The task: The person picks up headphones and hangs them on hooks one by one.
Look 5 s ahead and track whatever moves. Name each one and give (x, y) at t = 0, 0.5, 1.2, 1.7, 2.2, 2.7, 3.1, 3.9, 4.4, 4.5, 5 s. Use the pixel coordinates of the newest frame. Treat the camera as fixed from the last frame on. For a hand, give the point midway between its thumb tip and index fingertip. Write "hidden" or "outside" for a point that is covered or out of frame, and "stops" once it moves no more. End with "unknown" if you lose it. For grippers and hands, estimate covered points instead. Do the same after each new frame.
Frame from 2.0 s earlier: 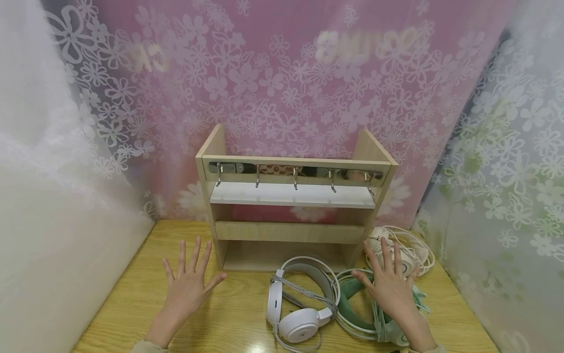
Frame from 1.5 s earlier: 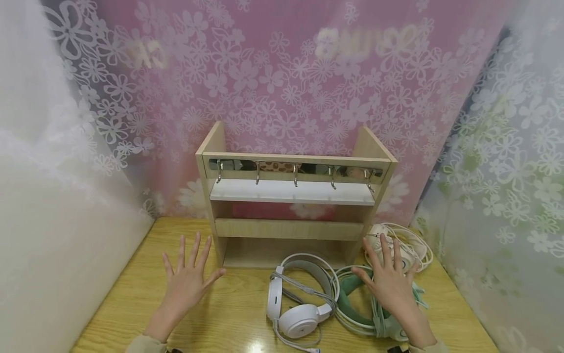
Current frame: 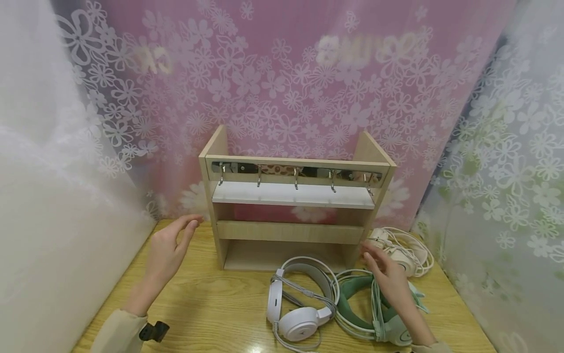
white headphones with gray cable: (302, 300) (302, 300) (302, 300) (302, 300) (302, 300) (302, 300) (299, 299) (292, 299) (287, 297) stops
left hand: (205, 220) (202, 196) (208, 169) (220, 157) (230, 159) stops
right hand: (368, 249) (361, 253) (351, 262) (346, 269) (347, 271) (346, 274) (339, 273) (330, 276) (325, 270) stops

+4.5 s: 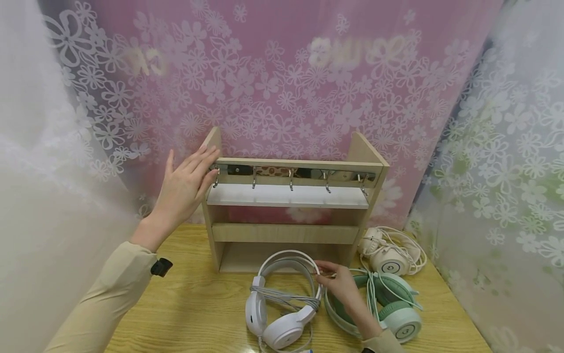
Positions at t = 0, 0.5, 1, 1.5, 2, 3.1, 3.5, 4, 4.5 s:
white headphones with gray cable: (284, 299) (283, 299) (281, 299) (280, 299) (281, 300) (296, 297) (296, 297) (299, 294) (303, 287)
right hand: (320, 270) (319, 268) (316, 272) (313, 273) (314, 276) (317, 263) (320, 262) (326, 256) (335, 248)

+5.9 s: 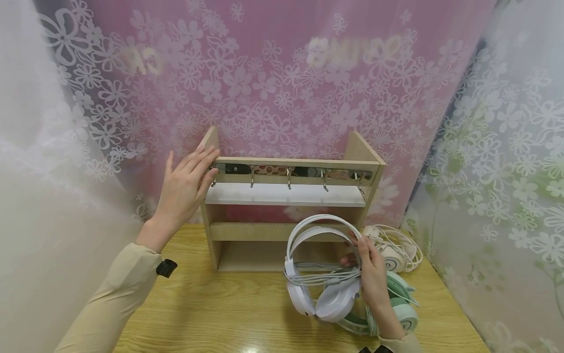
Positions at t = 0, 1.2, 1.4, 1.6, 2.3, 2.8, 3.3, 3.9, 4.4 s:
white headphones with gray cable: (324, 271) (337, 264) (337, 263) (339, 263) (347, 259) (350, 256) (353, 252) (357, 245) (358, 242)
right hand: (361, 235) (375, 230) (376, 229) (377, 228) (386, 226) (389, 224) (393, 219) (398, 213) (398, 211)

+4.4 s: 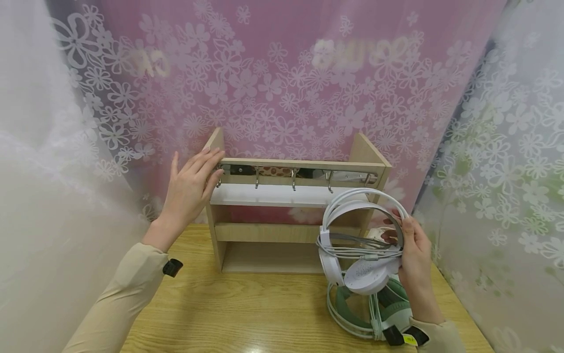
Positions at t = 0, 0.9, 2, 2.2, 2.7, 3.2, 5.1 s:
right hand: (404, 214) (400, 216) (399, 216) (399, 215) (400, 214) (402, 213) (414, 223)

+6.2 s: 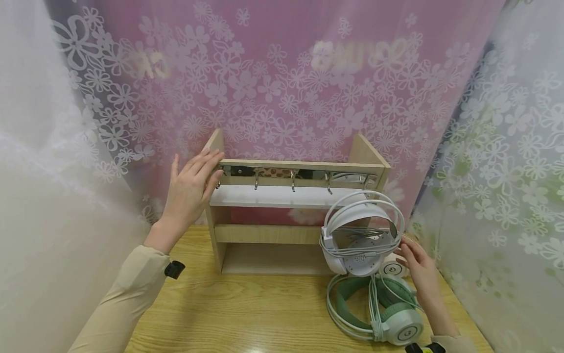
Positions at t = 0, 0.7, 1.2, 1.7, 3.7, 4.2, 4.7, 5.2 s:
mint green headphones: (375, 309) (375, 309) (375, 309) (375, 309) (375, 311) (375, 311) (382, 315) (389, 319)
right hand: (402, 239) (391, 261) (389, 268) (391, 271) (378, 275) (375, 276) unknown

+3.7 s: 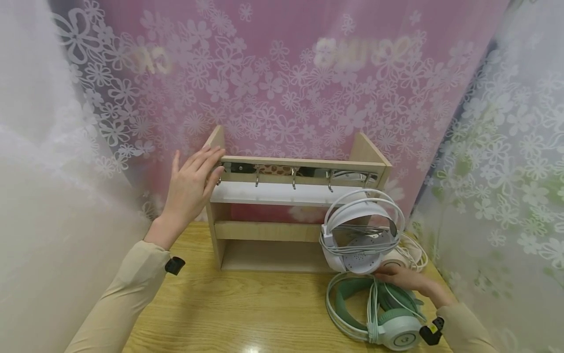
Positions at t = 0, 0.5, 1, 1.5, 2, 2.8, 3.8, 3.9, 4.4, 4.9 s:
mint green headphones: (374, 309) (374, 309) (381, 313) (388, 317) (396, 321) (399, 321) (408, 319) (411, 317) (413, 305) (409, 299)

